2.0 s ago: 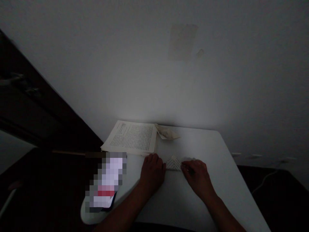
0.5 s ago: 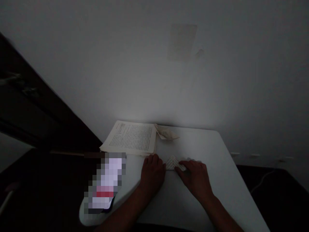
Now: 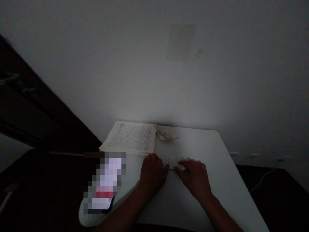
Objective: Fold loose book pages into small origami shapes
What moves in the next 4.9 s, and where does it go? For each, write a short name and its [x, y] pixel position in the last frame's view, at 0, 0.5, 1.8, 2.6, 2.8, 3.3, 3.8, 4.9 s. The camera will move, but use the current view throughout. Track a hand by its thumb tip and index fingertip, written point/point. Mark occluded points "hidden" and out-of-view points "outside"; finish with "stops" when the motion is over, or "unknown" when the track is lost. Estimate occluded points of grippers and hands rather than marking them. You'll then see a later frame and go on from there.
left hand: [166, 165]/[161, 166] [169, 167]/[162, 165] [165, 167]/[159, 167] [164, 167]/[160, 168] [164, 167]/[159, 168] [161, 166]/[158, 168] [160, 167]/[157, 168] [177, 161]/[174, 165]
right hand: [178, 168]/[179, 164] [177, 168]/[179, 164] [179, 168]/[178, 164] [181, 168]/[178, 164] [181, 169]/[178, 164] [182, 169]/[178, 164] [181, 168]/[178, 164] [179, 156]/[178, 156]

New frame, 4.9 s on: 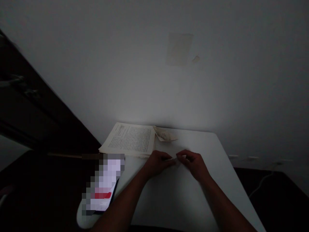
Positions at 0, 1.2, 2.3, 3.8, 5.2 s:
triangular folded book page: [174, 160] [175, 170] [172, 176] [172, 171] [172, 167]
left hand: [176, 162]/[173, 166] [173, 167]/[171, 172] [173, 163]/[173, 166] [171, 161]/[171, 165] [171, 160]/[170, 164]
right hand: [178, 157]/[177, 158] [180, 157]/[178, 165] [176, 162]/[175, 165] [176, 163]/[175, 166] [177, 162]/[178, 168]

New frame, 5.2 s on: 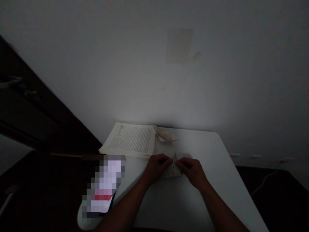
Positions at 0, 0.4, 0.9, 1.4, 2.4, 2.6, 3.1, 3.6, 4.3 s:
triangular folded book page: [173, 168] [173, 166] [173, 165] [172, 163] [173, 161] [173, 161] [173, 159] [174, 157] [178, 155]

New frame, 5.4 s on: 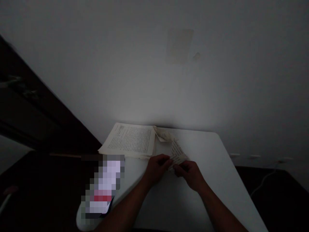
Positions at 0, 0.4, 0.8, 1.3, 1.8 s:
triangular folded book page: [177, 155] [173, 152] [176, 158] [174, 159] [174, 161]
left hand: [172, 161]/[172, 164] [169, 159]/[168, 162] [176, 169]/[175, 165] [176, 168]/[173, 152] [175, 169]/[173, 152]
right hand: [174, 167]/[176, 174] [179, 159]/[181, 150] [179, 159]/[178, 152] [177, 166]/[173, 154] [178, 164]/[173, 157]

